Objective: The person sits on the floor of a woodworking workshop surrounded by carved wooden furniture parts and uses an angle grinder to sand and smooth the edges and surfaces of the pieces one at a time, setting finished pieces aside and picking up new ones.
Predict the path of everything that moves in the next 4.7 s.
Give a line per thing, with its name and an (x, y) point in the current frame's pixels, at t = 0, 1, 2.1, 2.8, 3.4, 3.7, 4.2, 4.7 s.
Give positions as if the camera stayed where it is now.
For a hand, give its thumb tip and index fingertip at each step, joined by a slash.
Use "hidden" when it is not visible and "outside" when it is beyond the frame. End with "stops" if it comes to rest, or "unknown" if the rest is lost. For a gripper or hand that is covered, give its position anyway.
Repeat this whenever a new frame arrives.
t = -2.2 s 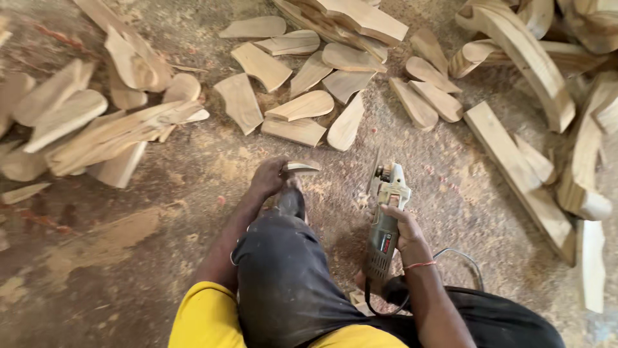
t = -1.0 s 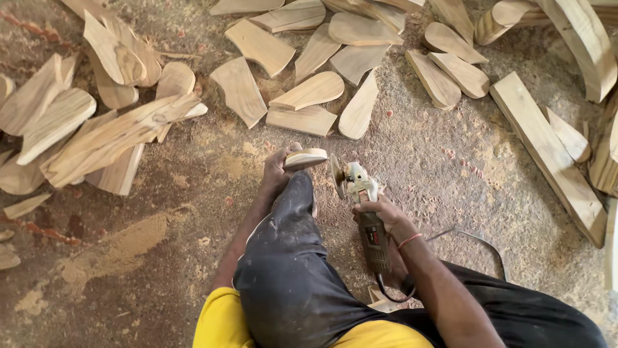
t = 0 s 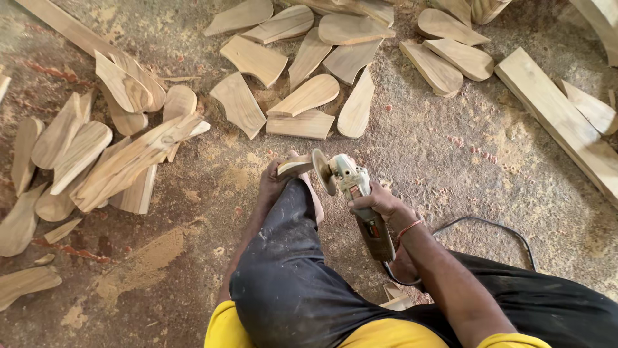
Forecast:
angle grinder: (365, 206) (384, 192) (367, 173) (369, 169) (389, 205) (431, 193) (476, 158) (526, 118)
teardrop-shaped wooden piece: (295, 166) (276, 151) (300, 141) (301, 143) (285, 125) (256, 119) (226, 293) outside
left hand: (300, 169)/(295, 163) (272, 148)/(270, 131) (292, 132)/(302, 130) (296, 140)/(306, 133) (267, 119)/(287, 109) (238, 109)/(239, 102) (194, 277)/(193, 287) (196, 315)/(174, 326)
right hand: (347, 205)/(349, 191) (372, 193)/(371, 177) (354, 175)/(355, 158) (352, 174)/(355, 156) (374, 208)/(374, 194) (421, 195)/(420, 177) unknown

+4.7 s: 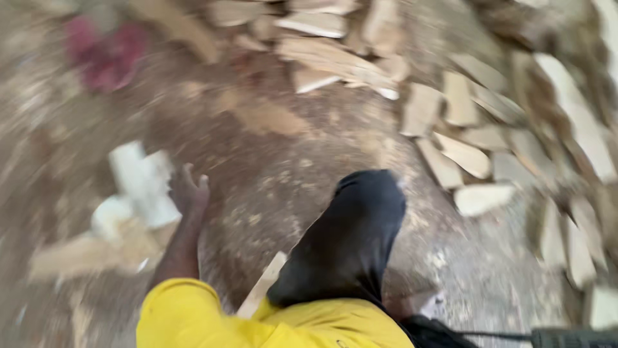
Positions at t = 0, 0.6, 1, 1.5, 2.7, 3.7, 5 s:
angle grinder: (575, 339) outside hidden hidden (527, 342) (429, 291) (442, 293)
teardrop-shaped wooden piece: (464, 157) (463, 148) (445, 161) (412, 200) (440, 228) (424, 223) (428, 224)
left hand: (208, 172)/(189, 159) (422, 170)/(441, 145) (415, 192)/(419, 188) (398, 186)/(423, 192) (393, 234)/(393, 225) stops
right hand: outside/(599, 339) outside (441, 295)/(437, 292) (441, 280)/(434, 278) (504, 329)/(519, 327) (415, 290)/(436, 281) (424, 288)/(442, 284)

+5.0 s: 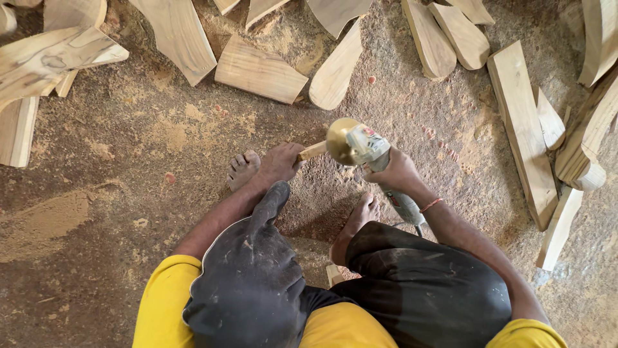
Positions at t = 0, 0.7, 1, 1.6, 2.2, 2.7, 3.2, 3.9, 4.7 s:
angle grinder: (382, 166) (420, 172) (416, 174) (389, 176) (416, 175) (407, 178) (409, 180) (384, 184) (392, 183)
teardrop-shaped wooden piece: (319, 148) (302, 135) (272, 124) (232, 90) (300, 142) (309, 145) (323, 147) (314, 148) (310, 150)
left hand: (306, 157)/(306, 150) (272, 142)/(278, 136) (261, 115)/(240, 90) (245, 103)/(238, 100) (282, 150)/(285, 140) (295, 168)/(296, 151) (301, 166)/(302, 158) (287, 169)/(283, 164) (281, 171)/(280, 161)
right hand: (366, 179)/(379, 154) (399, 172)/(419, 159) (398, 178)/(407, 168) (374, 169)/(389, 158) (401, 177)/(410, 169) (390, 185)/(403, 164) (393, 185)/(408, 165) (372, 198)/(385, 172) (379, 176)/(372, 165)

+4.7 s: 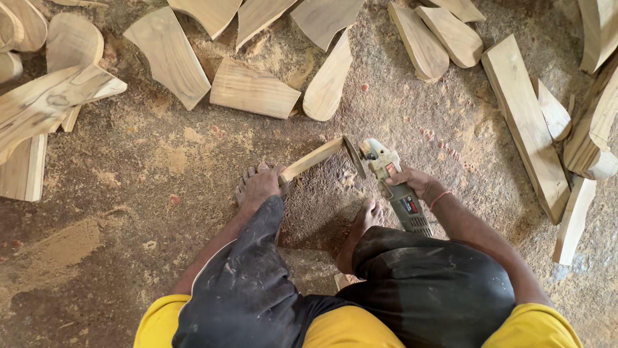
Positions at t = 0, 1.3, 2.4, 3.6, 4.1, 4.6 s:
angle grinder: (396, 187) (373, 178) (352, 187) (355, 184) (394, 181) (401, 185)
teardrop-shaped wooden piece: (312, 159) (290, 164) (289, 159) (283, 162) (288, 144) (299, 156)
left hand: (285, 182)/(283, 173) (275, 184)/(273, 171) (270, 182)/(270, 168) (269, 182)/(268, 169) (270, 167)/(252, 148) (285, 182)/(268, 171)
right hand: (382, 181)/(375, 170) (363, 191)/(364, 172) (348, 202)/(354, 175) (349, 200)/(351, 173) (377, 188)/(386, 170) (387, 189)/(398, 175)

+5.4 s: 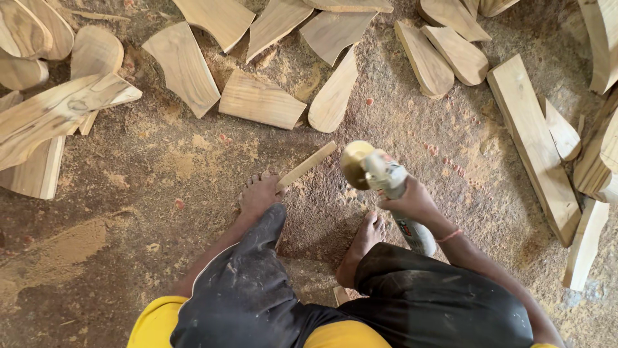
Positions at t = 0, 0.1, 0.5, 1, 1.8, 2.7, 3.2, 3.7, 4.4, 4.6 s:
angle grinder: (396, 196) (382, 192) (381, 191) (389, 187) (385, 185) (377, 188) (380, 190) (372, 192) (398, 199) (399, 199)
teardrop-shaped wooden piece: (307, 165) (304, 166) (298, 171) (303, 167) (296, 169) (291, 172) (291, 171) (286, 165) (268, 165) (249, 169)
left hand: (283, 193)/(279, 182) (283, 193)/(279, 183) (283, 193)/(278, 182) (283, 190)/(277, 179) (279, 191)/(270, 179) (277, 192)/(268, 178) (277, 191)/(271, 178) (277, 188)/(273, 179) (256, 189)/(257, 177) (240, 192)/(234, 180)
right hand: (382, 205)/(394, 182) (373, 205)/(382, 182) (363, 200)/(369, 180) (369, 183)/(364, 175) (365, 177)/(361, 173) (358, 194)/(358, 180) (359, 193)/(363, 175) (361, 197)/(361, 183) (385, 201)/(389, 185) (386, 203)/(389, 189)

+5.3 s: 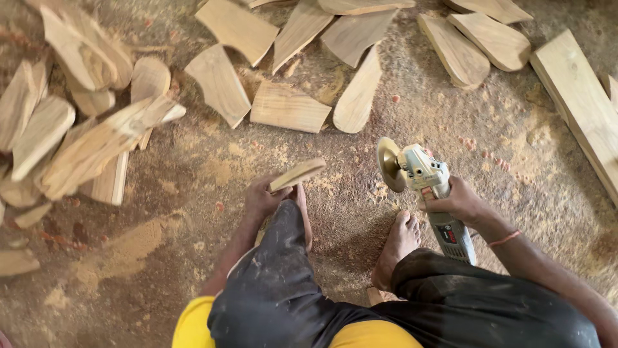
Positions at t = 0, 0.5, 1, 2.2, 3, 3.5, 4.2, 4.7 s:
angle grinder: (436, 201) (406, 188) (402, 181) (395, 194) (389, 201) (389, 194) (397, 181) (411, 187)
teardrop-shaped wooden piece: (297, 175) (301, 171) (312, 171) (305, 174) (302, 173) (302, 173) (307, 169) (298, 147)
left hand: (290, 189)/(283, 183) (300, 184)/(290, 178) (304, 190)/(295, 180) (300, 188)/(291, 182) (300, 185)/(290, 180) (301, 186)/(291, 179) (304, 184)/(295, 173) (301, 159)/(296, 156)
right hand: (423, 208)/(429, 193) (391, 192)/(398, 175) (385, 186)/(387, 173) (375, 198)/(382, 181) (366, 197)/(369, 185) (364, 196)/(371, 182) (374, 188)/(378, 169) (394, 180)/(392, 170)

